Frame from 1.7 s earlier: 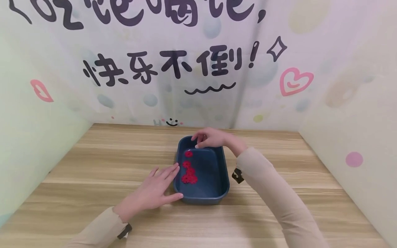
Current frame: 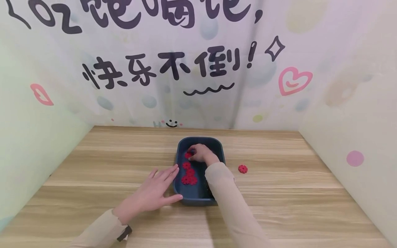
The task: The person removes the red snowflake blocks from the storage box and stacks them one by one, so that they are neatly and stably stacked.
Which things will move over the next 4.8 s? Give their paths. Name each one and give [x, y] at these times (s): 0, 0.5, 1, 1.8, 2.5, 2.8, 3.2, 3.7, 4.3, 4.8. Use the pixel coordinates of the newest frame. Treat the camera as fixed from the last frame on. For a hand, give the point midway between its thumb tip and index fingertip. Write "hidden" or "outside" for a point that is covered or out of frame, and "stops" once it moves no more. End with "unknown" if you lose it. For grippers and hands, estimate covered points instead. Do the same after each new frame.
red snowflake block: [189, 156] [188, 156] [190, 156] [190, 156] [189, 159] [190, 158] [191, 157] [196, 146] [205, 151] [214, 158]
right hand: [188, 155] [187, 155] [188, 156] [188, 158] [186, 159] [187, 159] [190, 157] [195, 147] [202, 152] [211, 159]

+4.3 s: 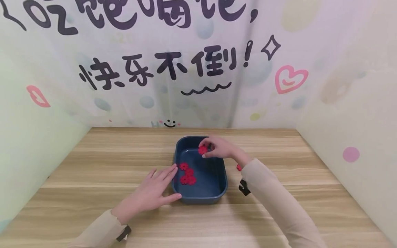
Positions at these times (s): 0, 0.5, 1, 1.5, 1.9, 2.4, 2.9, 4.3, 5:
red snowflake block: [203, 150] [211, 157] [222, 160] [237, 160] [241, 165] stops
right hand: [200, 152] [209, 158] [220, 161] [235, 162] [239, 166] [240, 168] [239, 167] [236, 159] [200, 147]

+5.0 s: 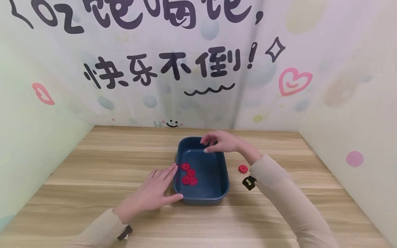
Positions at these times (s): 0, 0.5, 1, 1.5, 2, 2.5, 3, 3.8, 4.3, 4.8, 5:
red snowflake block: [185, 167] [185, 167] [185, 167] [185, 167] [186, 165] [187, 167] [188, 166] [192, 152] [203, 156] [220, 154] [228, 156]
right hand: [203, 147] [192, 153] [188, 161] [185, 165] [185, 165] [185, 166] [186, 165] [192, 153] [202, 157] [219, 156] [228, 157]

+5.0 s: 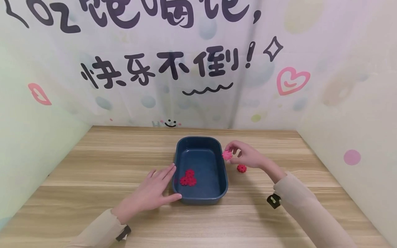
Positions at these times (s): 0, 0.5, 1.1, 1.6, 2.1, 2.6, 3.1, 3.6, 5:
red snowflake block: [227, 155] [243, 163] [244, 167] stops
right hand: [226, 157] [241, 164] [243, 168] [243, 169] [242, 168] [242, 168] [242, 165] [224, 157] [189, 170]

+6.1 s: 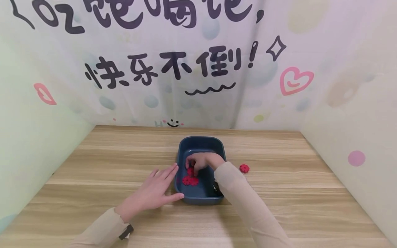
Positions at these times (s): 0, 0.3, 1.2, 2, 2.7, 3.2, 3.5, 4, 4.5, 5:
red snowflake block: [190, 172] [190, 169] [192, 169] [189, 158] [205, 156] [218, 155] [231, 156] [246, 163] [247, 167] [246, 167]
right hand: [190, 171] [191, 170] [190, 170] [188, 160] [203, 158] [216, 156] [229, 157] [244, 164] [245, 168] [243, 169]

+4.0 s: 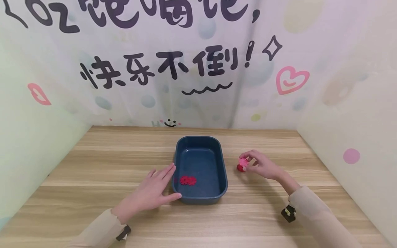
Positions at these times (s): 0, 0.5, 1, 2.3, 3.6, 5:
right hand: [241, 163] [243, 167] [240, 168] [240, 168] [200, 149] [183, 178]

